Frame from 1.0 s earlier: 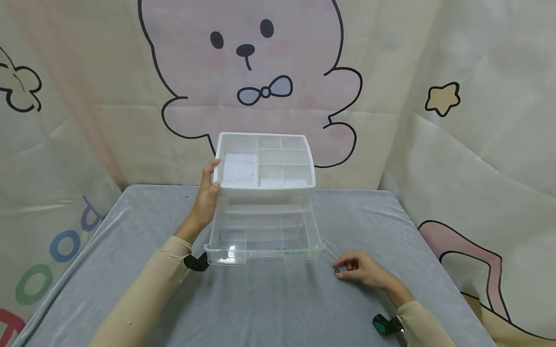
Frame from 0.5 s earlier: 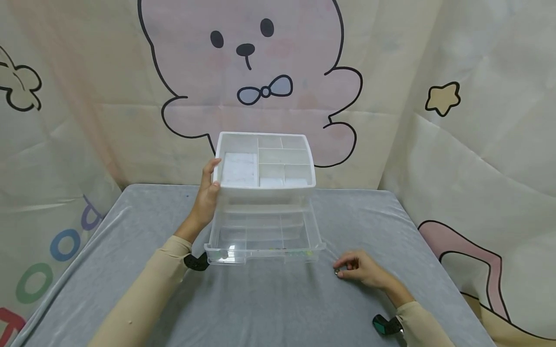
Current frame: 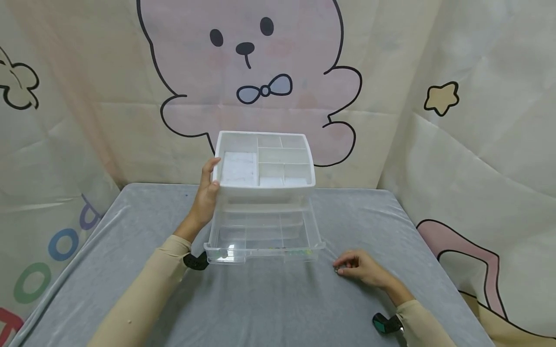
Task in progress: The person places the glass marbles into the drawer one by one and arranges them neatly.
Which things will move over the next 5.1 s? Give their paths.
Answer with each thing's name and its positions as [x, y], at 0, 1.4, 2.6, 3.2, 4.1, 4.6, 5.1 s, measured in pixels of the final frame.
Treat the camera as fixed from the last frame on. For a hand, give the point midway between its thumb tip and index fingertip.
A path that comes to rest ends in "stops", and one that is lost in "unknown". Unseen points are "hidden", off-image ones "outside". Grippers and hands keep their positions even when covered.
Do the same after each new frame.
small glass marble: [336, 270] [339, 253] [339, 236] [339, 229] [330, 218] [317, 216] [311, 216]
right hand: [341, 272] [345, 254] [348, 239] [349, 231] [341, 220] [329, 218] [322, 218]

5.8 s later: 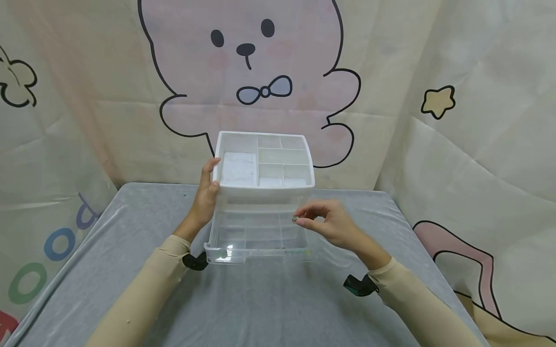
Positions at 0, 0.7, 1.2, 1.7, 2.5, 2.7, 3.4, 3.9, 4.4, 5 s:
small glass marble: [295, 220] [283, 225] [280, 226] [275, 245] stops
right hand: [300, 222] [287, 230] [284, 230] [286, 229] [287, 228] [287, 230] [285, 243] [281, 254] [278, 268] [272, 285]

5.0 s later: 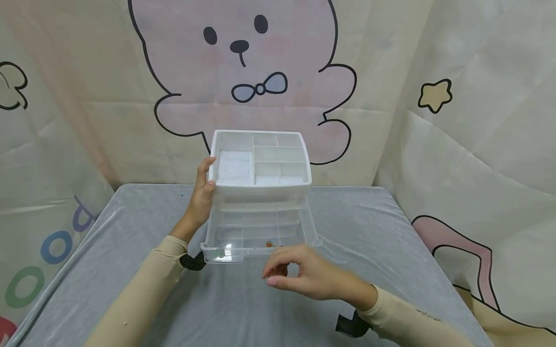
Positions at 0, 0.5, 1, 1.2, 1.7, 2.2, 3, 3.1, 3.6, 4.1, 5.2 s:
small glass marble: [269, 244] [269, 244] [269, 244] [269, 244] [269, 244] [269, 244] [269, 244] [269, 244] [268, 243] [269, 239] [268, 230]
right hand: [270, 283] [265, 287] [264, 284] [264, 287] [261, 289] [256, 277] [259, 258] [259, 257] [258, 256] [258, 253] [258, 243]

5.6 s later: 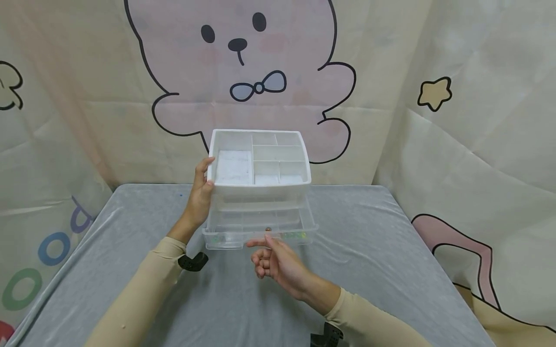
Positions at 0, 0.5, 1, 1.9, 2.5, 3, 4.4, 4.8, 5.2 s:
small glass marble: [268, 229] [268, 228] [268, 223] [266, 215] [267, 210] hidden hidden hidden hidden
clear plastic drawer: [260, 225] [259, 223] [260, 220] [258, 214] [259, 211] [259, 208] [258, 200] stops
right hand: [257, 240] [256, 239] [256, 234] [257, 223] [258, 219] [258, 213] [259, 201] stops

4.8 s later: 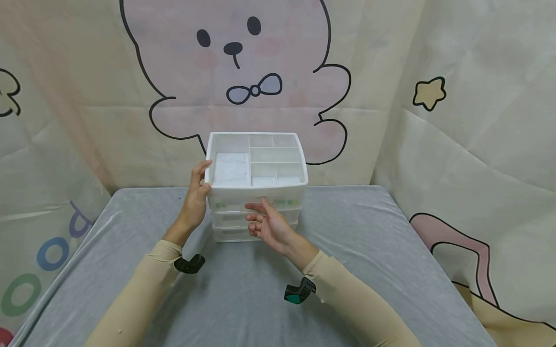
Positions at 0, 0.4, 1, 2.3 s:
right hand: [257, 202] [257, 202] [259, 203] [268, 213]

